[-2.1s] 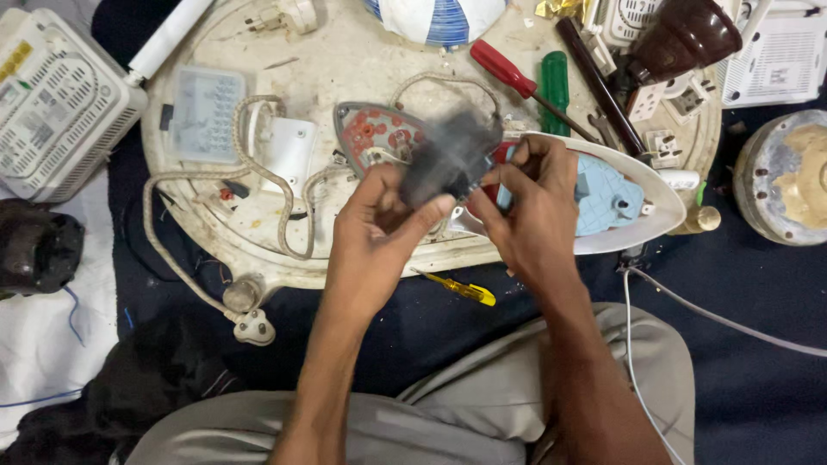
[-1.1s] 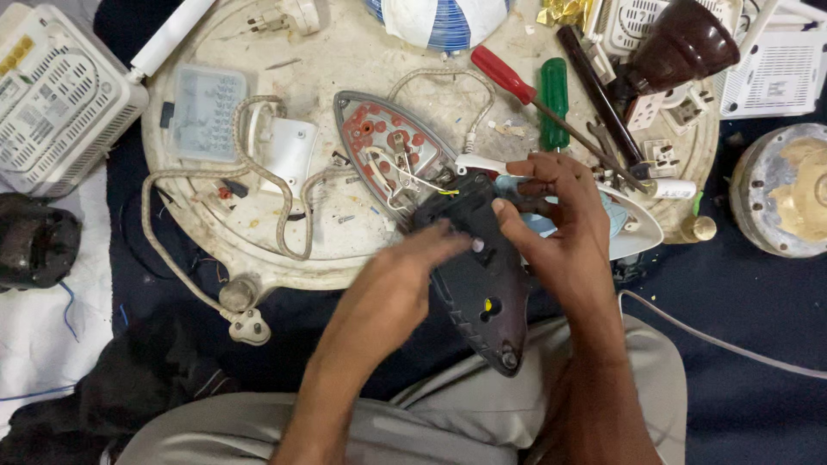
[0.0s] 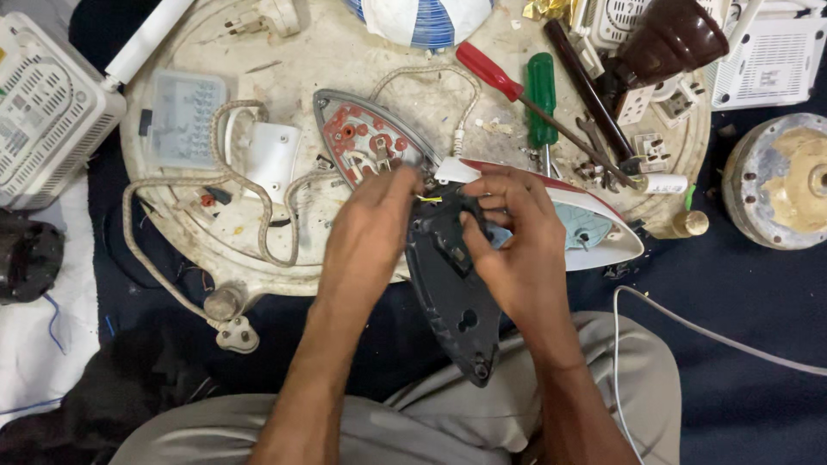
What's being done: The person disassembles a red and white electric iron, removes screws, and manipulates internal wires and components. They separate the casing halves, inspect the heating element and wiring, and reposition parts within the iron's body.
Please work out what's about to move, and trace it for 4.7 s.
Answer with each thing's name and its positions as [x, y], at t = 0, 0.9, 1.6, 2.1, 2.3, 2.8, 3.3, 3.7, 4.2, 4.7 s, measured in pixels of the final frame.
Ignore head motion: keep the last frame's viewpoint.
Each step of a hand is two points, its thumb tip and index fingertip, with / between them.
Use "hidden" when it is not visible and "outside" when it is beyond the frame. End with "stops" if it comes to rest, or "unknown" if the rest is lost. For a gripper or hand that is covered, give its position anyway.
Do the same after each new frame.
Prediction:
dark grey inner iron cover: [455, 282] [451, 286] [446, 286] [432, 284] [426, 283] [418, 274] [399, 280] [418, 296] [404, 319] [437, 319]
metal iron soleplate with red sealant: [370, 145] [370, 145] [371, 137] [361, 135] [357, 131] [354, 124] [381, 105] [387, 77] [380, 62] [416, 61]
red and white iron housing: [553, 214] [548, 220] [543, 226] [532, 228] [522, 226] [499, 228] [493, 282] [496, 271] [482, 285] [506, 300]
left hand: [409, 197]/[412, 186] [428, 207]/[411, 210] [425, 207]/[413, 210] [393, 205]/[385, 203] [384, 204]/[372, 197] [376, 191]/[368, 192] [377, 178]/[368, 177] [390, 192]/[381, 182] [388, 202]/[381, 183] [408, 215]/[399, 203]
right hand: [465, 217]/[471, 189] [459, 216]/[471, 201] [454, 212]/[477, 198] [440, 213]/[462, 192] [433, 211]/[453, 189] [479, 202]/[490, 178] [479, 219]/[484, 195] [472, 168]/[464, 143] [442, 214]/[437, 125] [477, 166]/[485, 103]

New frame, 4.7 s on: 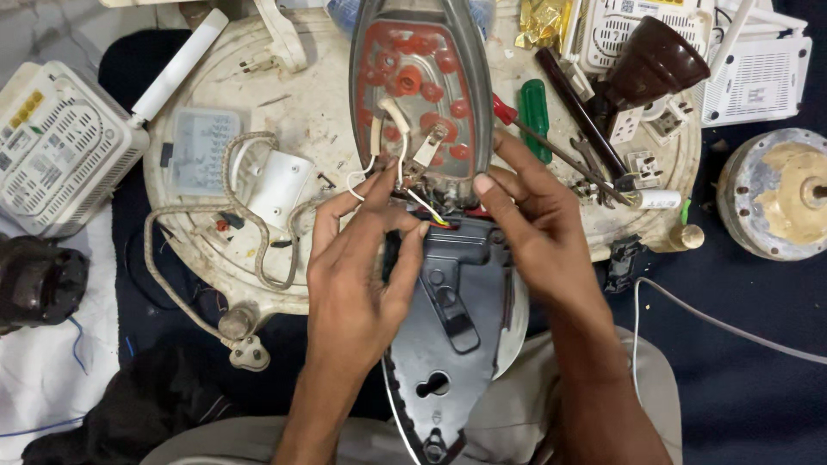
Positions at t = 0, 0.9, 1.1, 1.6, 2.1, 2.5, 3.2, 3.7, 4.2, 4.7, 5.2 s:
dark grey inner iron cover: [445, 329] [465, 332] [467, 334] [464, 334] [459, 334] [454, 329] stops
metal iron soleplate with red sealant: [420, 97] [453, 99] [467, 103] [453, 112] [457, 103] [441, 102] [450, 90] [456, 85] stops
red and white iron housing: [509, 310] [533, 297] [535, 299] [532, 304] [529, 300] [525, 302] [524, 306] [527, 306] [525, 315] stops
left hand: [416, 233]/[407, 222] [434, 232]/[423, 216] [449, 235]/[441, 219] [457, 231]/[442, 209] [458, 233]/[446, 213] [452, 223]/[438, 210] [456, 221]/[444, 206] [455, 218]/[449, 206] [455, 224]/[442, 206] [450, 227]/[443, 208] [469, 245]/[459, 216]
right hand: [478, 186]/[484, 129] [506, 180]/[497, 146] [535, 164]/[525, 129] [539, 161]/[528, 114] [536, 158]/[522, 116] [523, 166]/[512, 116] [477, 210]/[518, 121] [466, 233]/[526, 120] [461, 233]/[515, 124] [457, 231]/[508, 129] [479, 228]/[513, 129]

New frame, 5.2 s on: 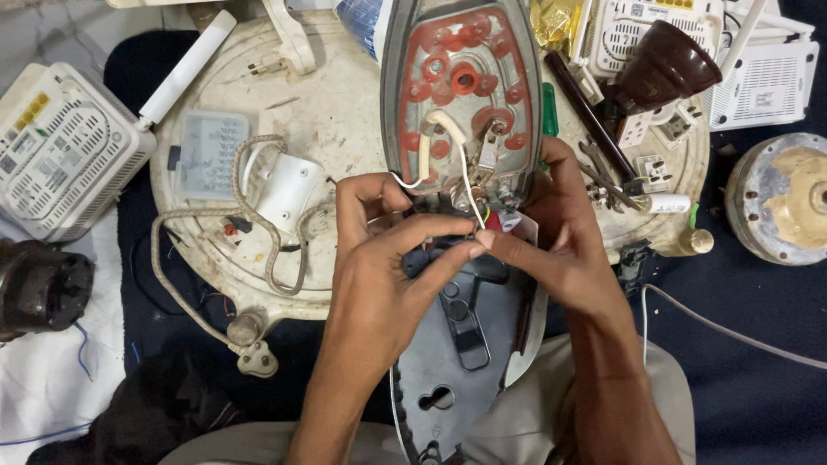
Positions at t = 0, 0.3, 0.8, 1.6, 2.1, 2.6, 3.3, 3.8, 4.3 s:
dark grey inner iron cover: [459, 342] [463, 343] [466, 347] [468, 350] [463, 352] [463, 350] [507, 304] [515, 304] [545, 277]
metal iron soleplate with red sealant: [463, 98] [467, 99] [461, 103] [462, 112] [464, 114] [490, 109] [589, 84] [598, 81] [637, 81]
red and white iron housing: [530, 320] [531, 321] [530, 316] [528, 319] [525, 321] [528, 322] [448, 312] [454, 305] [479, 290]
left hand: [476, 254]/[465, 225] [476, 247]/[467, 229] [469, 240]/[458, 229] [467, 244]/[451, 232] [471, 241]/[451, 232] [459, 246]/[445, 218] [335, 206]/[343, 205] [343, 240]/[351, 228] [390, 252]/[386, 241]
right hand: [485, 237]/[517, 137] [503, 193]/[519, 133] [496, 211]/[520, 126] [474, 237]/[511, 150] [473, 238]/[511, 156] [483, 232]/[528, 145] [552, 191]/[590, 125] [561, 190]/[594, 128] [594, 182]/[616, 139]

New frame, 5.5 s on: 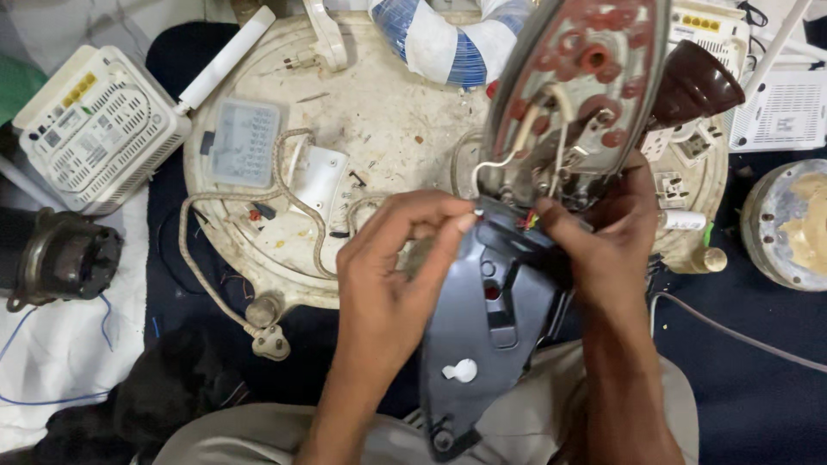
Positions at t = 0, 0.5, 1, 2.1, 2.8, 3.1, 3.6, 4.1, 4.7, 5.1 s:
dark grey inner iron cover: [488, 316] [461, 331] [453, 336] [439, 336] [444, 333] stops
metal iron soleplate with red sealant: [578, 93] [519, 104] [506, 110] [488, 114] [490, 112] [488, 112] [482, 120] stops
red and white iron housing: hidden [525, 320] [523, 322] [509, 324] stops
left hand: [459, 229]/[456, 208] [479, 231]/[439, 184] [476, 224]/[424, 189] [465, 225]/[434, 197] [473, 222]/[436, 197] [472, 221]/[446, 197] [470, 222]/[433, 196] [468, 223]/[438, 199] [470, 222]/[424, 187] [470, 221]/[419, 188]
right hand: [540, 206]/[590, 142] [500, 222]/[550, 166] [493, 227]/[543, 174] [486, 231]/[535, 175] [486, 233]/[537, 172] [488, 233]/[536, 168] [487, 234]/[532, 180] [484, 237]/[532, 181] stops

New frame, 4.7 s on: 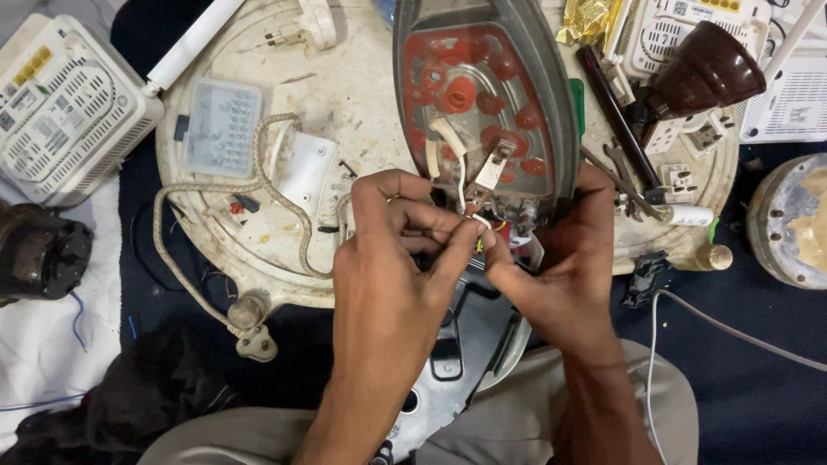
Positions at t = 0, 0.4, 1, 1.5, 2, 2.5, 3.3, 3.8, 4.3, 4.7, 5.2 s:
dark grey inner iron cover: [445, 351] [443, 351] [441, 356] [441, 352] [438, 350] [450, 336] [555, 310] [592, 325] [598, 326] [594, 330] [610, 339]
metal iron soleplate with red sealant: [485, 106] [481, 105] [490, 106] [492, 104] [493, 101] [535, 92] [658, 91] [665, 100] [671, 106] [673, 104] [715, 115]
red and white iron housing: [510, 338] [509, 338] [512, 345] [512, 345] [512, 342] [533, 338] [486, 302] [512, 297] [514, 301] [513, 302] [531, 299]
braided power cord with plug: [306, 223] [306, 223] [306, 223] [306, 223] [306, 223] [306, 223] [306, 223] [306, 223] [307, 231] [306, 230] [316, 272]
left hand: [471, 227]/[420, 186] [471, 225]/[414, 188] [470, 228]/[451, 210] [469, 226]/[449, 204] [464, 232]/[451, 207] [450, 217]/[437, 179] [346, 233]/[358, 223] [438, 266]/[451, 238] [455, 267]/[470, 256] [426, 234]/[426, 219] [433, 184]/[446, 181]
right hand: [483, 237]/[546, 173] [481, 238]/[541, 178] [475, 248]/[545, 163] [476, 244]/[548, 161] [481, 243]/[549, 166] [537, 211]/[578, 153] [645, 181]/[644, 145] [662, 186]/[641, 165] [671, 199]/[649, 167] [675, 196]/[652, 166] [713, 213]/[695, 181]

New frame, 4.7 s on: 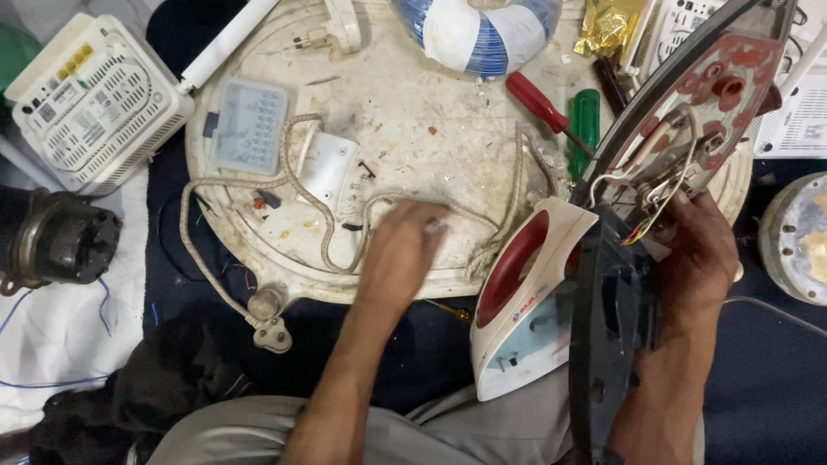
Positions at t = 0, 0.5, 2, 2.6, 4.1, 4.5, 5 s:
dark grey inner iron cover: [605, 329] [620, 339] [568, 347] [561, 335] [493, 333] stops
metal iron soleplate with red sealant: [687, 114] [727, 125] [655, 118] [633, 106] [515, 96] stops
red and white iron housing: [526, 300] [542, 298] [503, 301] [493, 304] [558, 302] [565, 242] [563, 247]
braided power cord with plug: [331, 221] [341, 259] [380, 202] [335, 207] stops
left hand: [444, 230]/[444, 216] [455, 181]/[466, 180] [451, 236]/[441, 212] [425, 215]/[414, 210] [501, 231]/[496, 204] [519, 241]/[505, 207] [517, 250]/[501, 227]
right hand: [687, 201]/[665, 172] [723, 218]/[707, 188] [668, 210]/[653, 164] [649, 196]/[630, 150] [519, 237]/[561, 145] [523, 237]/[565, 152] [520, 243]/[574, 155]

